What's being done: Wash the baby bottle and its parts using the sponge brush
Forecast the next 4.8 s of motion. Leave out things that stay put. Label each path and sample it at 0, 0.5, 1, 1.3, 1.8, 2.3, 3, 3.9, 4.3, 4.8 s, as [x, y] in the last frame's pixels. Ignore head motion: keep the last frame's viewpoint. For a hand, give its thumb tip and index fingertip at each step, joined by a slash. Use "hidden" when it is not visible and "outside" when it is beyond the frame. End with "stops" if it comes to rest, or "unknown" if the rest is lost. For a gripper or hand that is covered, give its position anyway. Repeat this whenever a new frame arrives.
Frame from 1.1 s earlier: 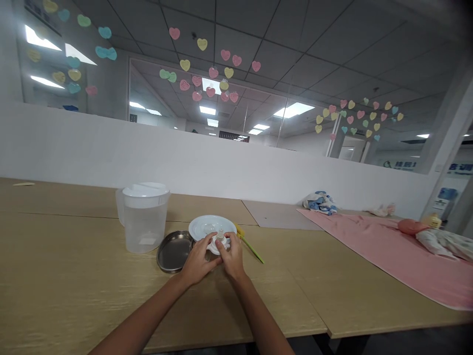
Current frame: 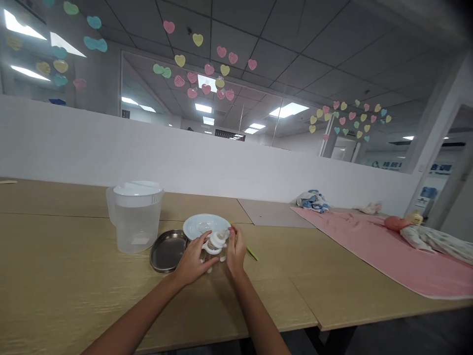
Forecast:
white bottle collar ring: [218, 239] [240, 229] [223, 236] [220, 235] [221, 232] [234, 227] [224, 230] [229, 209] [222, 226] [228, 223]
right hand: [231, 234]/[229, 226] [233, 233]/[239, 224] [219, 241]/[224, 232] [216, 241]/[223, 230] [215, 238]/[221, 228] [225, 232]/[234, 222] [217, 236]/[223, 225] [223, 212]/[230, 205] [219, 230]/[222, 221] [225, 224]/[228, 221]

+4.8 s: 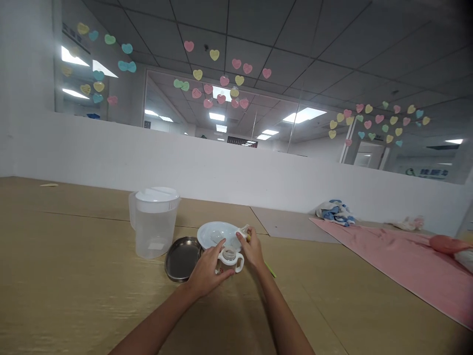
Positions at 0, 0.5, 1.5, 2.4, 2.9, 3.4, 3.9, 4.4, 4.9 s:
clear plastic pitcher with white lid: [155, 223] [155, 223] [155, 223] [155, 223] [164, 217] [171, 211] [182, 216] [186, 220] [186, 221]
left hand: [233, 271]/[226, 240] [232, 271]/[226, 239] [232, 271]/[226, 240] [195, 234]/[181, 221] unknown
right hand: [239, 234]/[243, 232] [245, 238]/[247, 236] [245, 245]/[233, 237] [239, 239]/[243, 234] [238, 240]/[237, 238] [237, 242]/[234, 242] [244, 241]/[241, 242] stops

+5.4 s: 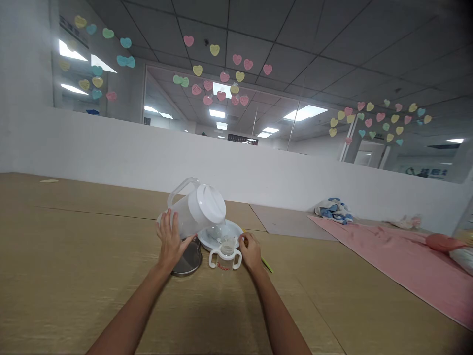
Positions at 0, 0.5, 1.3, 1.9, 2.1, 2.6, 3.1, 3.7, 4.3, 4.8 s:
clear plastic pitcher with white lid: [193, 212] [199, 218] hidden hidden hidden [158, 219] stops
yellow sponge brush with green handle: [265, 263] [265, 263] [265, 263] [265, 263] [254, 247] [266, 236] stops
left hand: [195, 231]/[176, 211] [195, 236]/[187, 218] unknown
right hand: [242, 237]/[240, 237] [242, 237]/[240, 237] [243, 238]/[240, 237] [255, 241]/[257, 235] [252, 248]/[254, 246] [265, 244]/[263, 242] stops

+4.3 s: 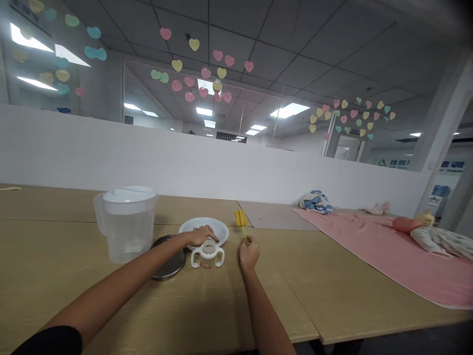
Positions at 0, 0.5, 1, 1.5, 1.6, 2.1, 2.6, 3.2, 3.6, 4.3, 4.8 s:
yellow sponge brush with green handle: [244, 231] [243, 230] [232, 224] [221, 226] [224, 225] [234, 220] [234, 220] [228, 224] [215, 234] [227, 226] [224, 225]
bottle straw with white weight: hidden hidden hidden [201, 216] [199, 215] [171, 238] [170, 254] [159, 260] [159, 260] [159, 260] hidden
clear bottle cap: [195, 232] [195, 232] [195, 232] [195, 232] [195, 232] hidden hidden [198, 211] [192, 229] [168, 233] [173, 241]
left hand: [211, 243]/[217, 244] [216, 238]/[217, 239] [217, 215]/[215, 217] [212, 201]/[212, 202] [208, 200]/[206, 202] [175, 230]/[175, 229] [180, 233]/[179, 237] [199, 215]/[198, 206] [200, 231]/[197, 221] [173, 234]/[168, 228] [175, 240]/[174, 233]
right hand: [246, 240]/[244, 237] [246, 240]/[244, 237] [236, 234]/[235, 228] [236, 236]/[227, 230] [237, 234]/[230, 229] [241, 230]/[239, 225] [241, 231]/[239, 227] [237, 235]/[233, 229] [229, 240]/[223, 234] [237, 233]/[235, 229] [234, 235]/[231, 231]

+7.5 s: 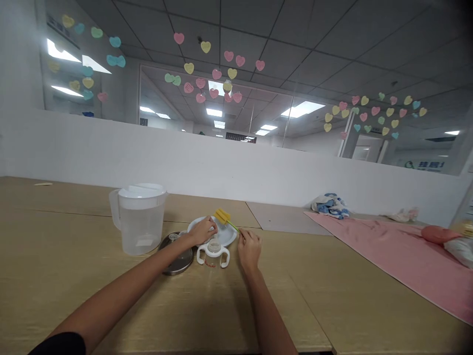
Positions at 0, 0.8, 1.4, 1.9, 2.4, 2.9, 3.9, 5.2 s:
yellow sponge brush with green handle: [231, 224] [223, 229] [223, 229] [228, 227] stops
white bottle collar ring: [198, 234] [198, 234] [198, 234] [198, 234] [198, 234] [190, 238] [180, 242] [180, 249]
clear silicone nipple: [213, 226] [197, 220] [188, 224] [181, 225] [182, 245] hidden hidden hidden
left hand: [217, 230]/[215, 232] [197, 219]/[198, 221] [192, 223]/[184, 211] [183, 226]/[180, 216] [181, 252]/[181, 248] [210, 233]/[207, 235] [181, 246]/[181, 238] [185, 252]/[183, 246]

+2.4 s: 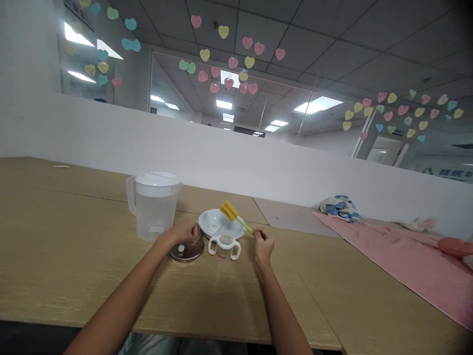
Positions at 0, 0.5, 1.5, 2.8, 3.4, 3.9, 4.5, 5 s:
white bottle collar ring: [214, 228] [208, 229] [195, 231] [194, 238] [194, 238] [193, 240] stops
left hand: [193, 241]/[193, 238] [220, 225]/[218, 227] [194, 235]/[193, 228] [197, 241]/[195, 235] [197, 240]/[194, 235] [195, 245]/[195, 236] [227, 257]/[225, 235] [236, 262]/[231, 239]

